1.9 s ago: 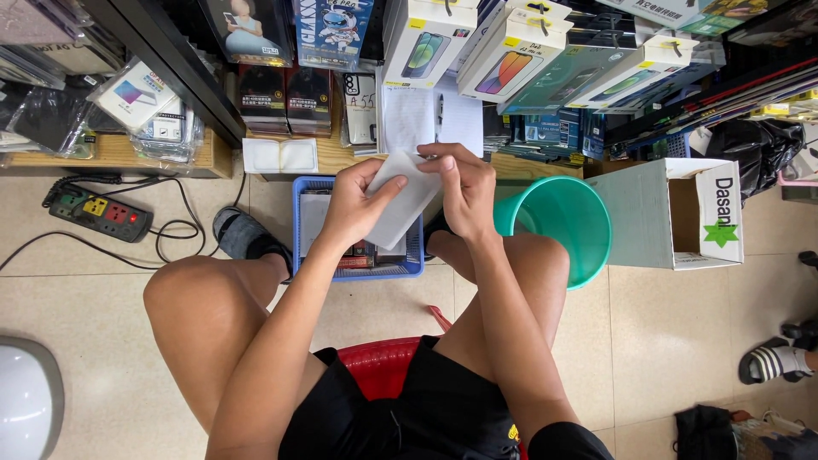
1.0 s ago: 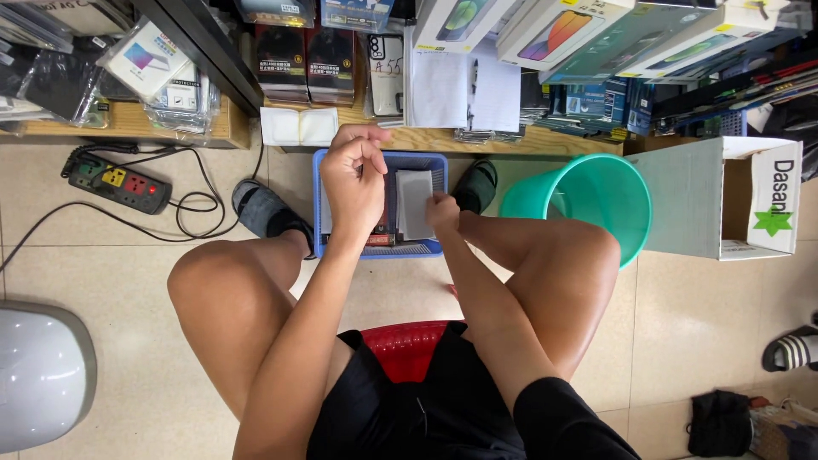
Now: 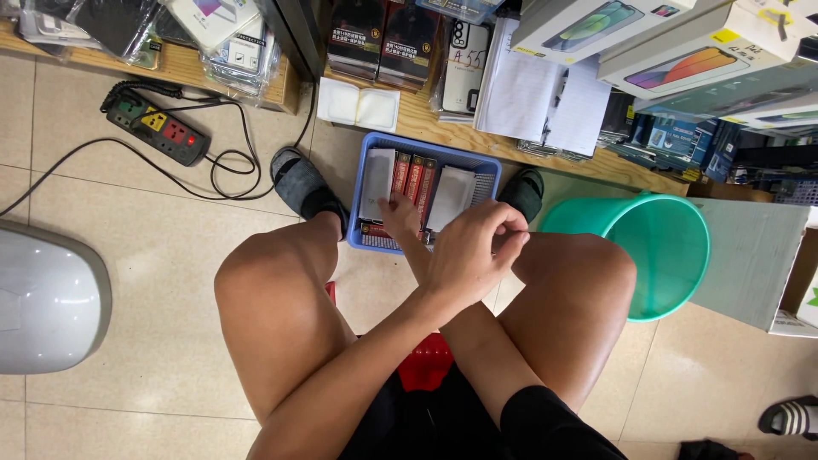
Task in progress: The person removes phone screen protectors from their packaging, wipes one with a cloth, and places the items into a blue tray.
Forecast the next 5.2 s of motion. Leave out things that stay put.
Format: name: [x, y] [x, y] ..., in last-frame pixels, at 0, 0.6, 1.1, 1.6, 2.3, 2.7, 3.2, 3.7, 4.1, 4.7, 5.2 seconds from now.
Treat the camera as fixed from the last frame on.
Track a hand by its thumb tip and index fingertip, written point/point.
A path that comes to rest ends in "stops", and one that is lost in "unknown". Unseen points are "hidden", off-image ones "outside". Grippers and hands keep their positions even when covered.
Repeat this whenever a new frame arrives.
white paper sleeve with handwriting: [377, 184] [673, 386] hidden hidden outside outside outside outside [801, 405] [781, 385] [640, 290]
black glass screen protector: hidden hidden hidden hidden [562, 187] [560, 190] [636, 217] [701, 189] [555, 203] [532, 212] [533, 226]
left hand: [524, 236]/[521, 231] [461, 132]/[398, 111] [518, 147]/[504, 148] [513, 153]/[500, 155] [559, 226]/[550, 222] [547, 235]/[542, 231] [561, 265]/[560, 260] [537, 201]/[528, 203] [520, 148]/[520, 174] [537, 178]/[511, 211] [578, 224]/[546, 249]
right hand: [379, 200]/[385, 205] [495, 189]/[487, 181] [476, 249]/[520, 184] [490, 256]/[514, 196] [590, 179]/[574, 178] [574, 192]/[568, 197] [629, 268]/[614, 197] [759, 191]/[727, 148] [600, 181]/[530, 176] [583, 182]/[495, 201] [582, 192]/[502, 238]

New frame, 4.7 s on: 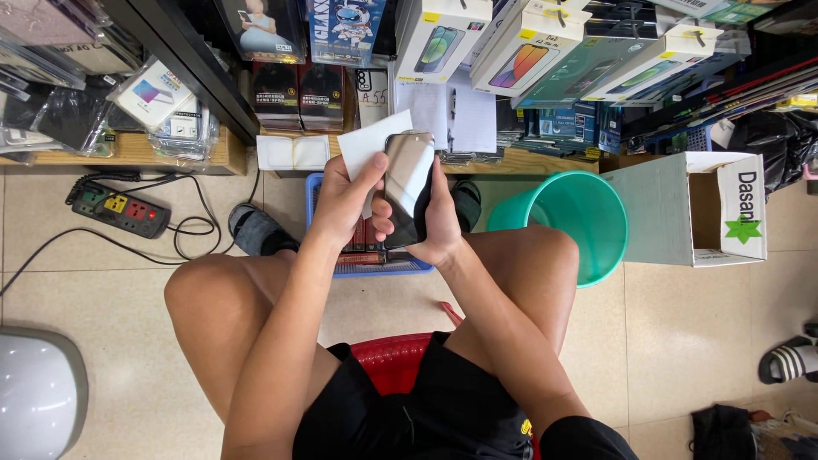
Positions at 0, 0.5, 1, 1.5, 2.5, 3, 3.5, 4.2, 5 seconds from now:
white paper sleeve with handwriting: [374, 160] [376, 167] [374, 165] [376, 168] [365, 162] [374, 169] [381, 169] [406, 181] [406, 187]
black glass screen protector: [408, 188] [410, 198] [410, 198] [428, 165] [396, 160] [401, 160] [404, 165] [491, 140] [470, 133]
left hand: [388, 154]/[382, 186] [406, 171]/[395, 198] [394, 162]/[388, 205] [366, 145]/[378, 166] [380, 147]/[385, 158] [381, 150]/[383, 168] [391, 160]/[386, 176] [413, 179]/[398, 203] [416, 182]/[406, 197]
right hand: [439, 156]/[375, 185] [442, 165]/[386, 212] [443, 164]/[384, 208] [453, 166]/[422, 151] [422, 176]/[423, 146] [426, 168]/[430, 145] [398, 185]/[427, 133] [513, 143]/[511, 120] [491, 143]/[497, 139]

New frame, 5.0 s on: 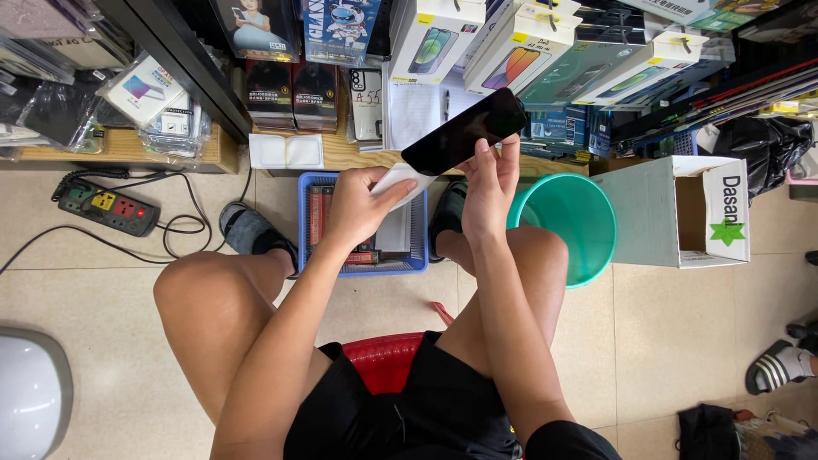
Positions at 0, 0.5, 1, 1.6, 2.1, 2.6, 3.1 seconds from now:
white paper sleeve with handwriting: [401, 185] [400, 186] [396, 197] [388, 199] [378, 171] [369, 200] [369, 200]
black glass screen protector: [464, 133] [457, 136] [414, 144] hidden hidden hidden hidden
left hand: [410, 181]/[401, 196] [410, 183]/[398, 201] [409, 179]/[402, 193] [402, 175]/[402, 170] [371, 162]/[344, 137] [418, 221]/[422, 240] [438, 251]/[443, 234]
right hand: [485, 144]/[490, 140] [478, 144]/[483, 142] [437, 158]/[442, 129] [417, 166]/[408, 161] [397, 173]/[391, 180] [412, 173]/[413, 177] [439, 145]/[437, 160]

